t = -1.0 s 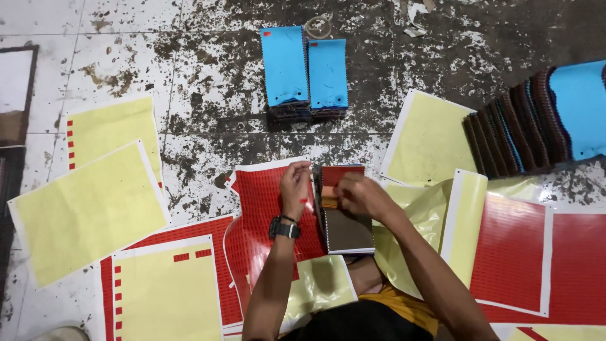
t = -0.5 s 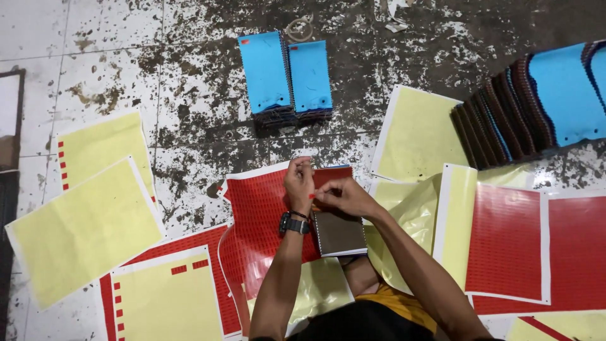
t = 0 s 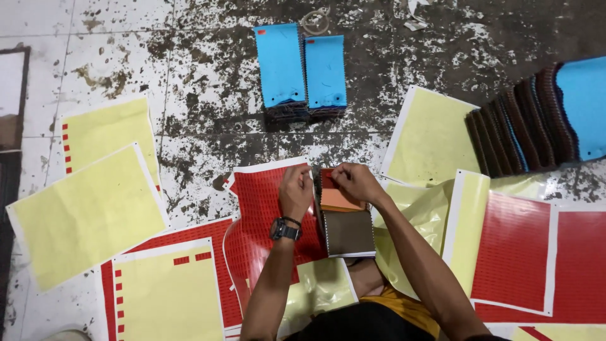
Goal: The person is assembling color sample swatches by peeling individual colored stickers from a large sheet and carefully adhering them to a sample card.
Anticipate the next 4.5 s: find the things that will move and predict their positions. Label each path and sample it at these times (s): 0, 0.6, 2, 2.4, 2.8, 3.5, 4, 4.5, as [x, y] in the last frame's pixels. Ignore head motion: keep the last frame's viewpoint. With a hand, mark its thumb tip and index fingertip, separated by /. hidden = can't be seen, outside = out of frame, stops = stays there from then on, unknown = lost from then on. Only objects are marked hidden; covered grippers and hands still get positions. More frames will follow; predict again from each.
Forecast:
half-used red sticker sheet with yellow backing: [503, 243] [503, 243] [503, 243] [503, 243] [503, 243] [507, 256] [481, 256] [480, 256]
left hand: [306, 177]/[310, 170] [318, 183]/[326, 176] [317, 170]/[319, 182] [317, 177]/[327, 179] [323, 180]/[327, 179] [475, 239]/[451, 196] [423, 236]/[420, 206] [463, 241]/[465, 226]
right hand: [335, 176]/[333, 177] [340, 179]/[340, 167] [347, 193]/[338, 172] [356, 241]/[350, 229] [345, 258]/[347, 239] [460, 260]/[468, 248] [466, 241]/[474, 237] [463, 237]/[470, 236]

